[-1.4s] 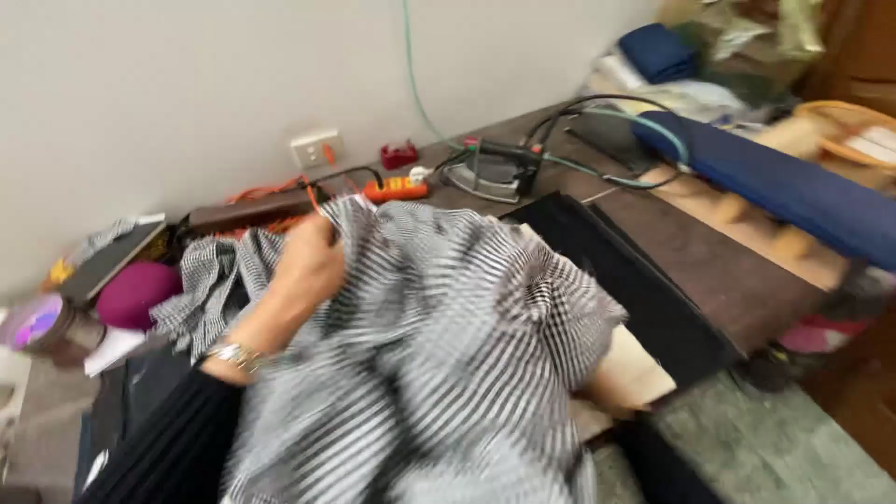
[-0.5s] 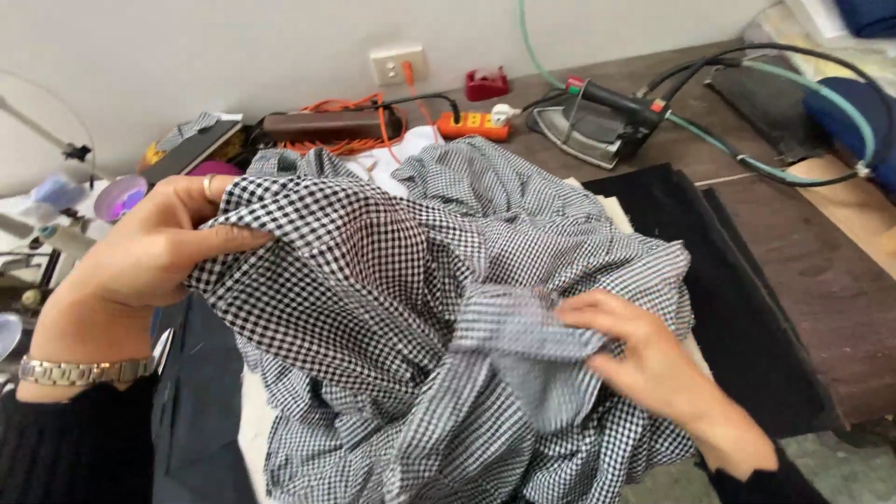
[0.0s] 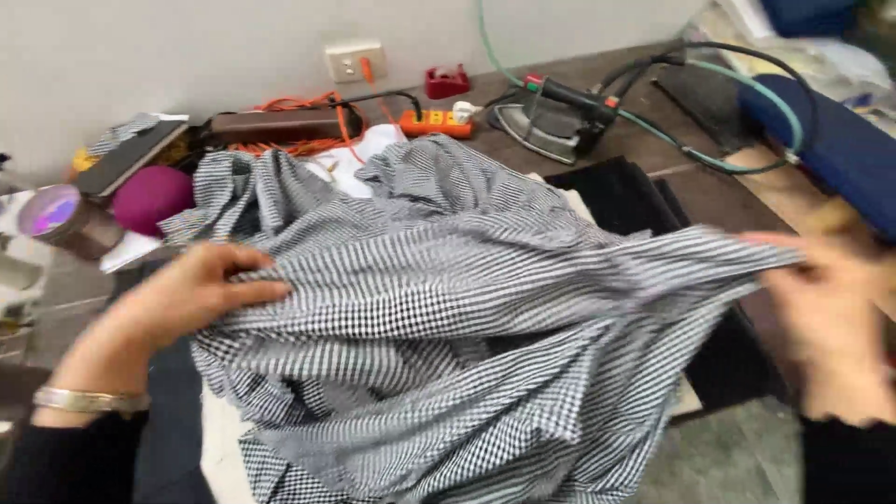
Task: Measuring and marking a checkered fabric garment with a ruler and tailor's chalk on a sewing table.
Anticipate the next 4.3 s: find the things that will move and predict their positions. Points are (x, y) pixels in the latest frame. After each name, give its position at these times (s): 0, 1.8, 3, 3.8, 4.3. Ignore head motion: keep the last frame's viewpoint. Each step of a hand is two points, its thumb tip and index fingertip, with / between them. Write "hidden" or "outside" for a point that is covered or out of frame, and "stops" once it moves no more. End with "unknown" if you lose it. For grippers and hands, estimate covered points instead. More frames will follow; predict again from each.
black-and-white checkered garment: (455, 322) (566, 313) (537, 321) stops
left hand: (286, 295)/(276, 301) (341, 262)/(325, 244) (240, 384)/(240, 355) (299, 415)/(288, 396) (279, 418)/(274, 403)
right hand: (755, 267)/(746, 240) outside (819, 286)/(815, 269) (706, 258)/(696, 261) (701, 237)/(698, 234)

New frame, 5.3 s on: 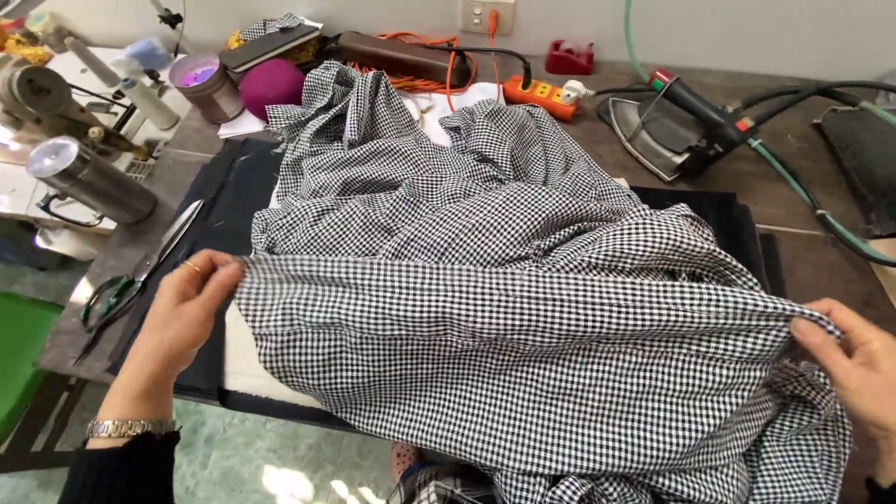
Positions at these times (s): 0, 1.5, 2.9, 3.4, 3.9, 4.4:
black-and-white checkered garment: (518, 301) (505, 291) (505, 282) (517, 289) (486, 277) (438, 259)
left hand: (236, 267)/(241, 277) (490, 307)/(477, 275) (485, 289)/(475, 300) (345, 264)/(343, 264) (182, 307)/(192, 301) (356, 357)/(356, 323)
right hand: (793, 323)/(791, 330) (776, 329)/(767, 345) (769, 325)/(764, 346) (773, 326)/(772, 340) unknown

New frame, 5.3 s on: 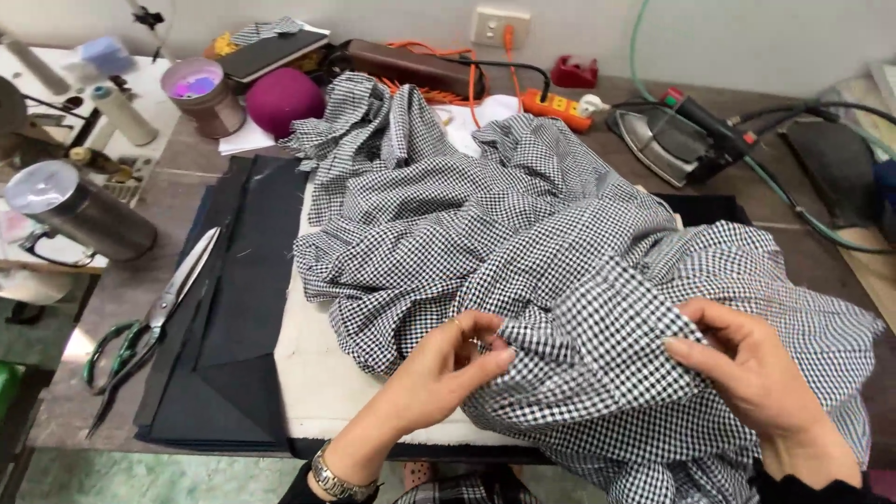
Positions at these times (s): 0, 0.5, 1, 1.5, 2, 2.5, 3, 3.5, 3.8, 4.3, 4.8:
black-and-white checkered garment: (560, 294) (581, 282) (628, 290) (623, 290) (619, 295) (611, 300) (619, 304) (633, 292) (614, 292) (631, 284) (640, 281)
left hand: (507, 356)/(511, 323) (536, 264)/(549, 266) (716, 261)/(702, 267) (605, 275)/(600, 273) (556, 449)/(563, 398) (479, 412)/(491, 390) (528, 266)/(526, 259) (503, 292)/(486, 275) (493, 347)/(495, 304) (469, 290)/(498, 252) (461, 302)/(485, 264)
right hand: (668, 344)/(660, 339) (673, 336)/(664, 337) (770, 299)/(732, 272) (732, 323)/(731, 316) (681, 312)/(648, 307) (607, 349)/(577, 334) (724, 265)/(708, 240) (725, 330)/(717, 314) (691, 337)/(682, 302) (722, 274)/(706, 253) (709, 283)/(713, 226)

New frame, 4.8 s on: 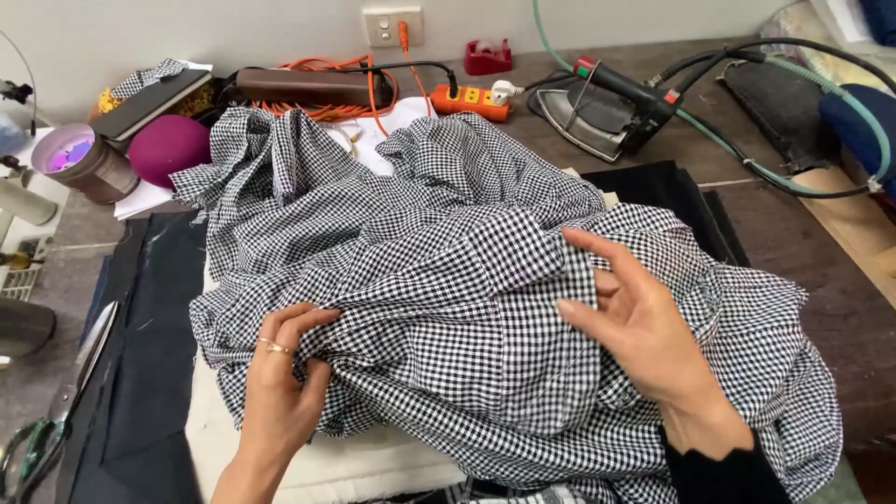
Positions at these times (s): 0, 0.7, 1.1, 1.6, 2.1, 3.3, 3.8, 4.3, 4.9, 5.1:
left hand: (312, 362)/(331, 315) (312, 369)/(329, 323) (311, 371)/(327, 326) (311, 370)/(327, 325) (310, 372)/(326, 325) (395, 320)/(412, 311) (431, 332)/(437, 319) (429, 339)/(437, 330) (465, 371)/(459, 328) (466, 360)/(463, 330)
right hand: (558, 305)/(564, 231) (548, 279)/(537, 259) (548, 283)/(540, 257) (543, 289)/(514, 263) (533, 279)/(523, 276) (540, 317)/(531, 309) (533, 335)/(523, 321) (533, 345)/(527, 329) stops

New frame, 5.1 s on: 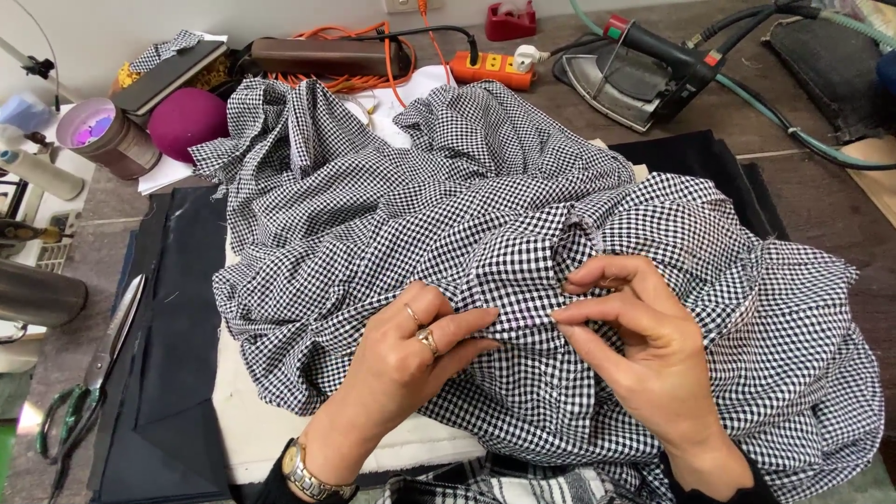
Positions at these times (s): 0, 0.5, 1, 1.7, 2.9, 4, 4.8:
left hand: (493, 341)/(492, 310) (505, 336)/(507, 324) (510, 329)/(505, 336) (505, 328)/(500, 322) (512, 335)/(506, 329) (475, 339)/(465, 321) (507, 339)/(509, 310)
right hand: (563, 326)/(556, 316) (558, 336)/(551, 329) (559, 341)/(554, 333) (595, 320)/(594, 282) (547, 343)/(537, 310) (585, 321)/(580, 292) (577, 325)/(566, 296)

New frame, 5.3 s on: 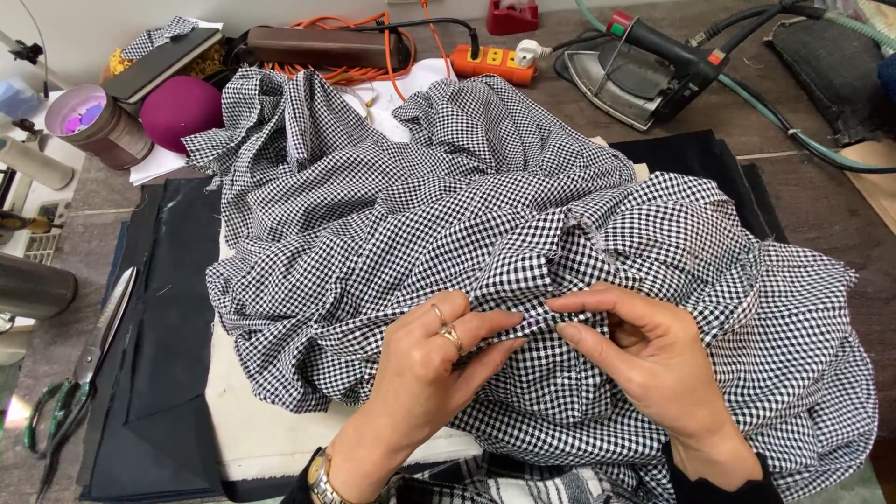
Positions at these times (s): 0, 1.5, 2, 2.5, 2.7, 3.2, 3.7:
black-and-white checkered garment: (515, 287) (519, 288) (501, 270) (442, 249) (475, 266) (466, 285) (458, 286)
left hand: (520, 339)/(514, 315) (517, 333)/(509, 315) (393, 298)/(392, 288) (221, 183)/(221, 163) (351, 296)/(357, 282) (392, 353)/(405, 350) (388, 356)/(399, 345)
right hand: (564, 335)/(553, 306) (564, 332)/(555, 309) (581, 289)/(572, 269) (624, 89)/(635, 70) (604, 270)/(598, 255) (579, 342)/(580, 323) (573, 348)/(577, 326)

